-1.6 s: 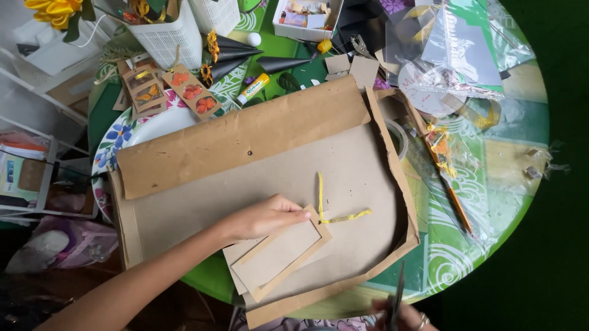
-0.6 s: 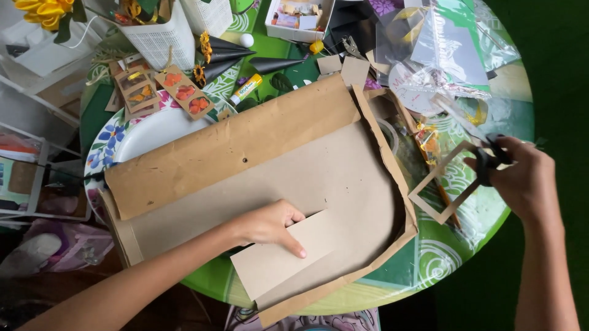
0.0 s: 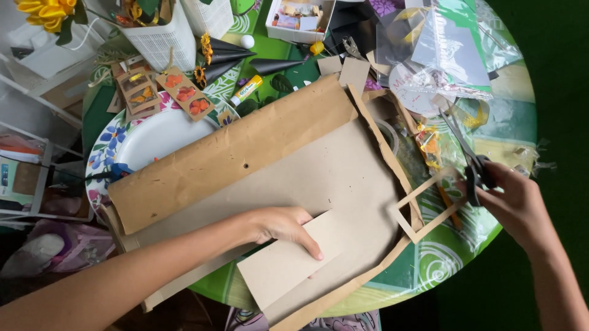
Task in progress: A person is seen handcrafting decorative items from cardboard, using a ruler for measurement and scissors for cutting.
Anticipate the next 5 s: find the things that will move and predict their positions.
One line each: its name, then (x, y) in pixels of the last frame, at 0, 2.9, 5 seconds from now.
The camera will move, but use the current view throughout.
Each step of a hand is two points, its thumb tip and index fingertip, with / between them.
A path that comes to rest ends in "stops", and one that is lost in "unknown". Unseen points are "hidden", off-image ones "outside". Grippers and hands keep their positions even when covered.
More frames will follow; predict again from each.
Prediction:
cardboard frame with gold ribbon: (430, 204) (428, 231) (428, 231)
solid cardboard rectangle: (291, 259) (276, 260) (272, 263)
large brown paper envelope: (267, 195) (268, 182) (263, 178)
left hand: (319, 260)/(320, 253) (312, 266)/(311, 269) (311, 268)/(312, 273)

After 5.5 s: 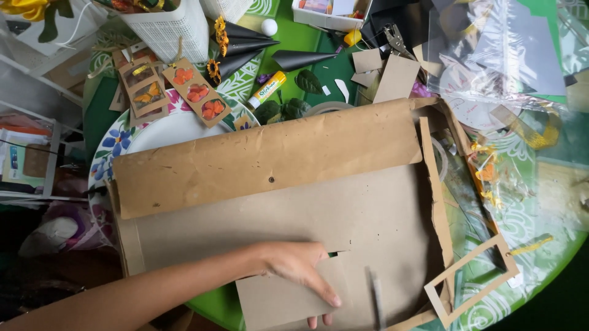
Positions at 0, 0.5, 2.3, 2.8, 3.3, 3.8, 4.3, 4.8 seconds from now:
black-handled scissors: hidden (395, 313) hidden hidden outside (304, 293) (321, 265) (321, 265)
cardboard frame with gold ribbon: (470, 279) (470, 279) outside (582, 243) (564, 202) (585, 246) (475, 287) (454, 300)
solid cardboard rectangle: (293, 296) outside hidden hidden outside (269, 304) (290, 261) (350, 324)
large brown paper envelope: (283, 213) (283, 213) (358, 206) (436, 141) (527, 65) (544, 90) stops
left hand: (340, 309)/(337, 304) outside unknown

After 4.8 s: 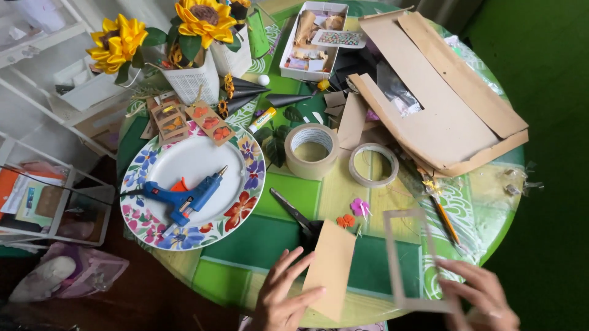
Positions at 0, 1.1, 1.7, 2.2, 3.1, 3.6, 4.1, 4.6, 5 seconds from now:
cardboard frame with gold ribbon: (416, 260) (392, 253) (391, 253) (392, 253) (416, 275) (410, 258) (382, 255) (377, 255) (395, 253)
solid cardboard rectangle: (329, 269) (330, 265) (330, 263) (330, 263) (267, 254) (315, 305) (336, 305) (338, 304) (330, 302)
left hand: (306, 286)/(326, 287) (289, 289)/(312, 277) (289, 285)/(310, 276) (292, 285)/(310, 278) (271, 291)/(270, 278) (295, 270)/(307, 259) (305, 270)/(311, 264) (314, 269)/(320, 264) (315, 279)/(321, 260)
right hand: (438, 290)/(441, 279) (408, 283)/(410, 273) (409, 283)/(409, 273) (408, 283)/(409, 273) (436, 291)/(441, 294) (422, 290)/(424, 292) (386, 285)/(388, 288) (374, 286)/(382, 284) (392, 285)/(398, 284)

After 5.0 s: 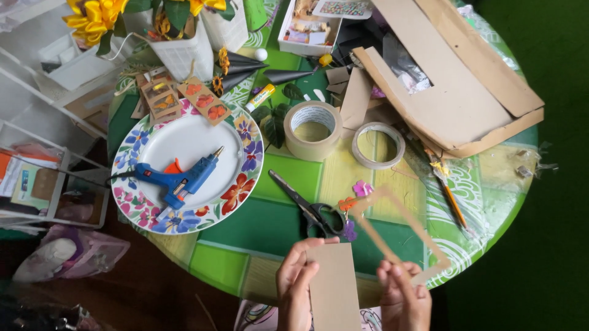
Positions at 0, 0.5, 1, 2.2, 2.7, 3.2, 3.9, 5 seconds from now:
cardboard frame with gold ribbon: (399, 237) (420, 251) (425, 264) (407, 269) (336, 285) (336, 283) (340, 280) (344, 271)
solid cardboard rectangle: (332, 288) (339, 274) (316, 282) (334, 283) (336, 277) (335, 277) (340, 277) (343, 269)
left hand: (317, 265)/(324, 245) (318, 259)/(306, 220) (285, 232)/(350, 225) (300, 248)/(341, 226) (318, 247)/(346, 220) (326, 243)/(351, 229) (329, 238)/(354, 229) (324, 231)/(350, 226)
right hand: (396, 269)/(401, 268) (421, 290)/(424, 285) (412, 305)/(414, 293) (421, 326)/(395, 307) unknown

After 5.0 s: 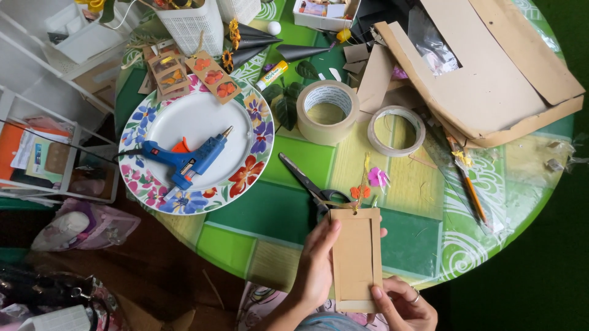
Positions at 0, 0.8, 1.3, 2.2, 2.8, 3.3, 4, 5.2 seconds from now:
black-handled scissors: (315, 191) (315, 191) (315, 191) (315, 191) (315, 191) (315, 191) (323, 191) (498, 241)
cardboard frame with gold ribbon: (356, 260) (352, 262) (350, 261) (330, 251) (325, 247) (251, 247) (270, 243) (393, 229)
solid cardboard rectangle: (355, 257) (352, 260) (350, 259) (330, 250) (323, 245) (251, 246) (268, 242) (390, 227)
left hand: (338, 219)/(365, 214) (334, 224)/(362, 223) (361, 235)/(376, 216) (306, 227)/(314, 211) (365, 251)/(369, 249) (291, 235)/(292, 229) (317, 232)/(318, 242) (331, 240)/(341, 238)
right hand: (372, 291)/(372, 288) (368, 294)/(370, 288) (369, 293)/(370, 284) (364, 280)/(359, 278) (368, 263)/(360, 259) (368, 255)/(356, 247) (342, 211)/(341, 214) (444, 242)/(454, 240)

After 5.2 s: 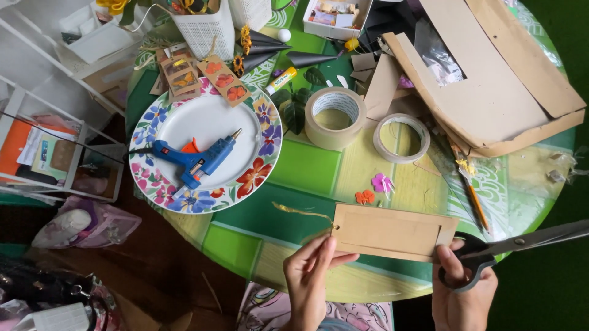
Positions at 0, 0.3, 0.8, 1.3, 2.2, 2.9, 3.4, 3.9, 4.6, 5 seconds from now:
black-handled scissors: (495, 248) (496, 244) (489, 244) (468, 238) (443, 251) (481, 245) (488, 249) (480, 246) (475, 254) (451, 259)
cardboard frame with gold ribbon: (393, 234) (387, 232) (382, 231) (369, 226) (337, 241) (381, 235) (385, 233) (378, 230) (365, 231) (339, 240)
solid cardboard rectangle: (390, 232) (386, 230) (379, 229) (366, 224) (335, 239) (378, 233) (382, 231) (375, 228) (363, 229) (336, 238)
left hand: (333, 243)/(342, 242) (327, 242)/(337, 238) (344, 248)/(331, 273) (334, 239)/(337, 254) (393, 250)/(401, 266) (332, 244)/(341, 263) (332, 240)/(337, 269) (325, 236)/(326, 265) (311, 246)/(323, 236) (398, 252)/(408, 259)
right hand: (443, 248)/(453, 246) (440, 247)/(446, 246) (432, 244)/(439, 243) (413, 245)/(418, 246) (385, 260)/(388, 256) (423, 252)/(428, 249) (429, 253)/(435, 248) (428, 252)/(430, 248) (415, 253)/(420, 251) (392, 262)/(397, 258)

